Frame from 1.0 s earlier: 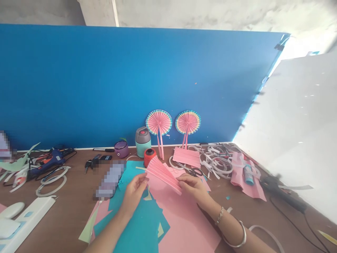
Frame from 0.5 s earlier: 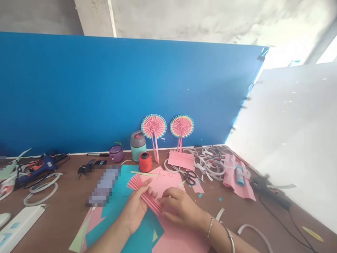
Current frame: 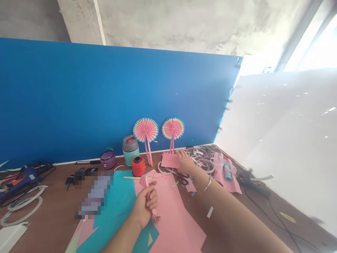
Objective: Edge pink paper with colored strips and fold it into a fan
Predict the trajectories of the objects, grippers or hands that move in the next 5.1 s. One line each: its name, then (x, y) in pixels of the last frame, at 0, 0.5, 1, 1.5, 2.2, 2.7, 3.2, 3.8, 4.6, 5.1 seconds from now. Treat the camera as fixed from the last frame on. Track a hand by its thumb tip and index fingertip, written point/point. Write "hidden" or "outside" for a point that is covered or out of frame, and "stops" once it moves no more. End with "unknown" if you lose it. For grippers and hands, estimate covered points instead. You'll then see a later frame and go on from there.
pleated pink paper: (149, 199) (147, 197) (144, 193) (145, 194) (148, 196) (145, 196) (143, 195) (148, 198) (148, 194) (142, 192)
pleated pink paper: (171, 160) (171, 161) (167, 157) (154, 187) (156, 191) (156, 187) (153, 192) (160, 184) (154, 193) (147, 200)
left hand: (154, 187)/(156, 184) (150, 185)/(152, 183) (151, 181)/(151, 180) (154, 183)/(153, 182) (159, 191)/(156, 190) (156, 188)/(153, 191) (154, 186)/(152, 192) (152, 184)/(155, 188) (152, 187)/(157, 190) (147, 184)/(151, 178)
right hand: (180, 170)/(177, 153) (180, 165)/(177, 161) (173, 164)/(171, 160) (159, 196)/(158, 178) (156, 201)/(153, 185) (162, 198)/(156, 186) (164, 209)/(157, 202) (165, 187)/(162, 191) (165, 203)/(154, 194) (159, 205)/(150, 190)

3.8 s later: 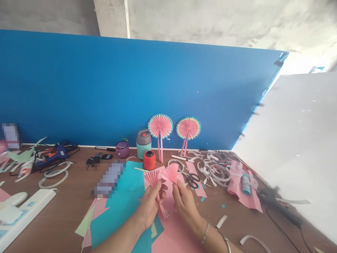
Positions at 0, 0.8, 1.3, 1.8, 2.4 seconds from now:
pleated pink paper: (157, 193) (156, 189) (151, 184) (157, 212) (158, 215)
pleated pink paper: (173, 181) (165, 188) (162, 193) (163, 201) (164, 205)
left hand: (162, 179)/(164, 185) (162, 183)/(166, 186) (157, 178)/(161, 174) (167, 192)/(169, 203) (171, 195)/(168, 205)
right hand: (173, 185)/(170, 189) (172, 201)/(161, 190) (166, 202)/(159, 185) (171, 189)/(163, 188) (169, 191)/(168, 192)

